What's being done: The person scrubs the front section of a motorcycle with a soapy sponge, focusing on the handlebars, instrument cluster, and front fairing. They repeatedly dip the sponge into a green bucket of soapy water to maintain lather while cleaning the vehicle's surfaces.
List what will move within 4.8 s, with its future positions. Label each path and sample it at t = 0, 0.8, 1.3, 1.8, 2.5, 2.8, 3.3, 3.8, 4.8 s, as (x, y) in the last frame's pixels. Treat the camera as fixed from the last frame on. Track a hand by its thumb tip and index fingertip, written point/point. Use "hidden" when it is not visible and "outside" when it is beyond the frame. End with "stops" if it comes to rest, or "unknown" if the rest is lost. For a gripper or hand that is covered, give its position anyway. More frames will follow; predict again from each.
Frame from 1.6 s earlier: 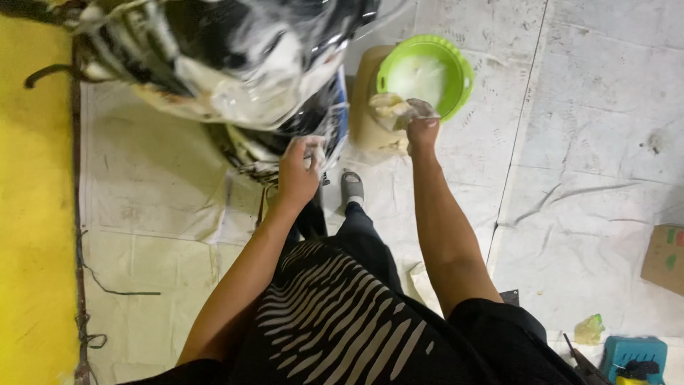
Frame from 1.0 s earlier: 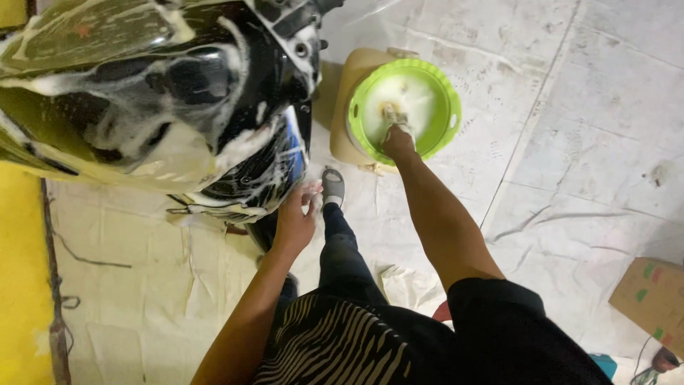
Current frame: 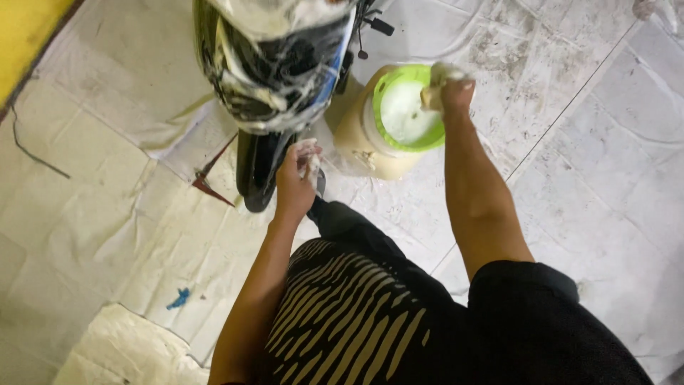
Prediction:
yellow soapy sponge: (440, 88) outside outside outside outside outside (91, 111) (10, 112) (3, 81)
left hand: (318, 157)/(315, 141) (370, 11)/outside outside (259, 86)/(245, 103) (261, 113)/(277, 108) (255, 114)/(268, 112) (198, 130)/(169, 186) (94, 166)/(79, 205) (85, 175)/(95, 201)
right hand: (454, 75)/(458, 75) outside outside outside outside outside (56, 53)/(28, 47) (42, 116)/(8, 120) (30, 80)/outside

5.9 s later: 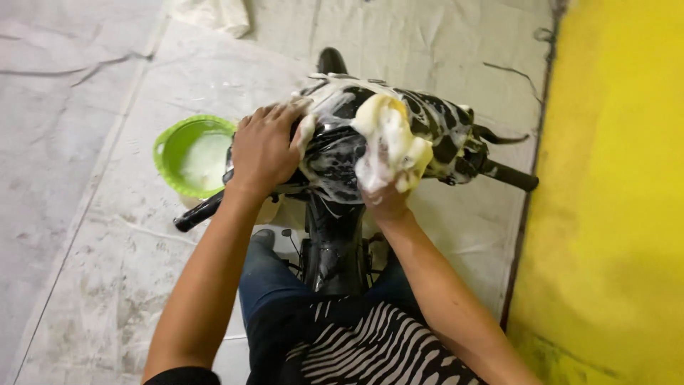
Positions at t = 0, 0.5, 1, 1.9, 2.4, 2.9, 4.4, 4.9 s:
yellow soapy sponge: (391, 137) (385, 118) (315, 141) (275, 165) (389, 95) (263, 142) (341, 151) (268, 125)
left hand: (309, 123)/(307, 108) (287, 115)/(282, 118) (256, 107)/(278, 112) (236, 163)/(239, 157) (241, 136)/(255, 136) (213, 138)/(229, 141) (234, 139)/(243, 145) (199, 148)/(217, 149)
right hand: (373, 150)/(379, 137) (371, 136)/(375, 119) (309, 157)/(300, 150) (281, 184)/(271, 161) (362, 89)/(374, 67) (259, 153)/(260, 134) (314, 171)/(316, 150) (253, 138)/(264, 109)

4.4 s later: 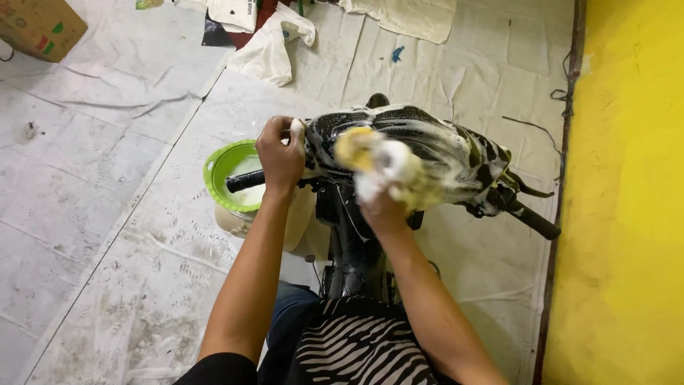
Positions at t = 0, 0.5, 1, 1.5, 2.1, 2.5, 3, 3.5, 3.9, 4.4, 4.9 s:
yellow soapy sponge: (379, 164) (326, 123) (335, 192) (306, 137) (356, 179) (327, 174) (384, 162) (397, 160) (419, 156) (415, 170) (501, 173)
left hand: (294, 121)/(300, 128) (264, 118)/(278, 124) (290, 138)/(294, 130) (264, 139)/(273, 128) (298, 184)/(282, 138) (293, 185)/(283, 142) (301, 184)/(281, 147) (301, 176)/(281, 151) (329, 149)/(299, 120) (308, 142)/(302, 123) (327, 143)/(307, 119)
right hand: (350, 172)/(358, 156) (310, 129)/(328, 110) (325, 182)/(325, 176) (275, 144)/(293, 142) (341, 165)/(367, 139) (350, 177)/(359, 165) (359, 174)/(377, 159) (376, 159)/(388, 148) (411, 153)/(427, 144) (440, 160)/(453, 155) (489, 159)/(501, 160)

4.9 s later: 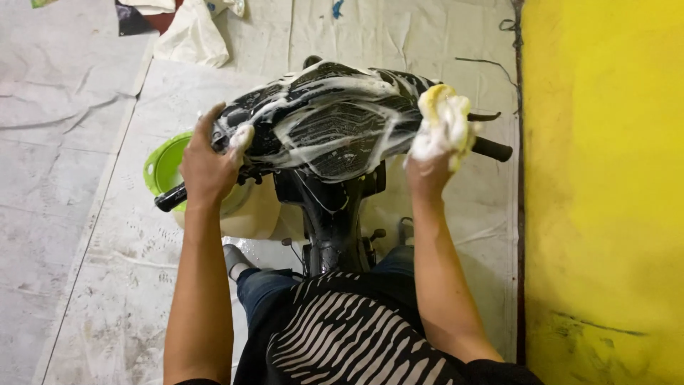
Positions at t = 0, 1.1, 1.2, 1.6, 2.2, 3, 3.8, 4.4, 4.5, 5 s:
yellow soapy sponge: (444, 123) (366, 126) (390, 126) (348, 98) (350, 130) (282, 169) (335, 169) (260, 200) (259, 201) (275, 185)
left hand: (251, 126)/(224, 102) (214, 113)/(220, 105) (212, 109)/(218, 104) (210, 109)/(213, 103) (225, 108)/(223, 103) (201, 106)/(225, 107) (206, 108)/(223, 105) (211, 114)/(219, 107) stops
right hand: (430, 110)/(440, 110) (366, 136)/(366, 128) (387, 128)/(395, 112) (344, 123)/(341, 107) (343, 139)/(341, 141) (286, 164)/(274, 167) (358, 156)/(320, 150) (266, 206)/(266, 216) (252, 207)/(253, 195) (273, 202)/(271, 190)

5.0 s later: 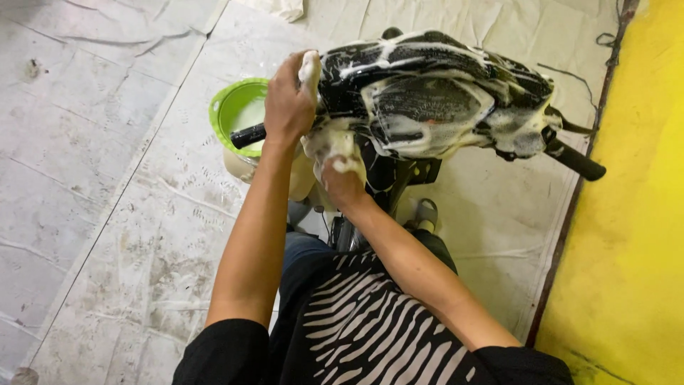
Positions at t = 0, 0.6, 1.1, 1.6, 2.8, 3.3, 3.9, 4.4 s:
yellow soapy sponge: (333, 150) (363, 125) (391, 113) (493, 133) (561, 96) (517, 54) (379, 34) (378, 61)
left hand: (315, 60)/(313, 55) (308, 63)/(317, 58) (313, 66)/(317, 60) (314, 70)/(319, 62) (316, 70)/(318, 63) (319, 69)/(319, 65) (293, 58)/(307, 66) (280, 66)/(302, 75)
right hand: (328, 166)/(329, 153) (359, 126)/(360, 121) (376, 108)/(380, 99) (490, 133)/(507, 128) (550, 89)/(558, 83) (512, 48)/(499, 35) (362, 41)/(352, 46) (363, 98)/(351, 60)

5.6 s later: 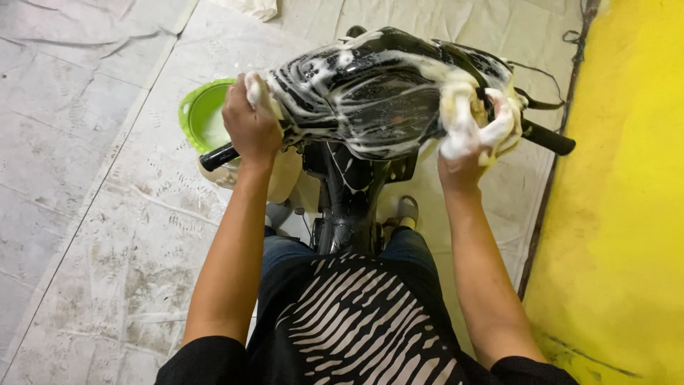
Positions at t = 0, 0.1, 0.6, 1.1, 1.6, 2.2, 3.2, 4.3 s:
yellow soapy sponge: (476, 114) (457, 115) (316, 118) (463, 92) (310, 72) (407, 37) (425, 134) (435, 116)
left hand: (250, 77)/(268, 93) (249, 75)/(267, 90) (262, 79)/(263, 88) (261, 78)/(265, 86) (258, 82)/(261, 91) (253, 83)/(256, 91) (265, 85)/(262, 92) (270, 90)/(264, 93)
right hand: (463, 89)/(467, 91) (450, 95)/(459, 97) (317, 116)/(302, 121) (438, 89)/(469, 83) (296, 99)/(302, 88) (407, 64)/(404, 26) (423, 145)/(431, 122) (425, 119)/(438, 112)

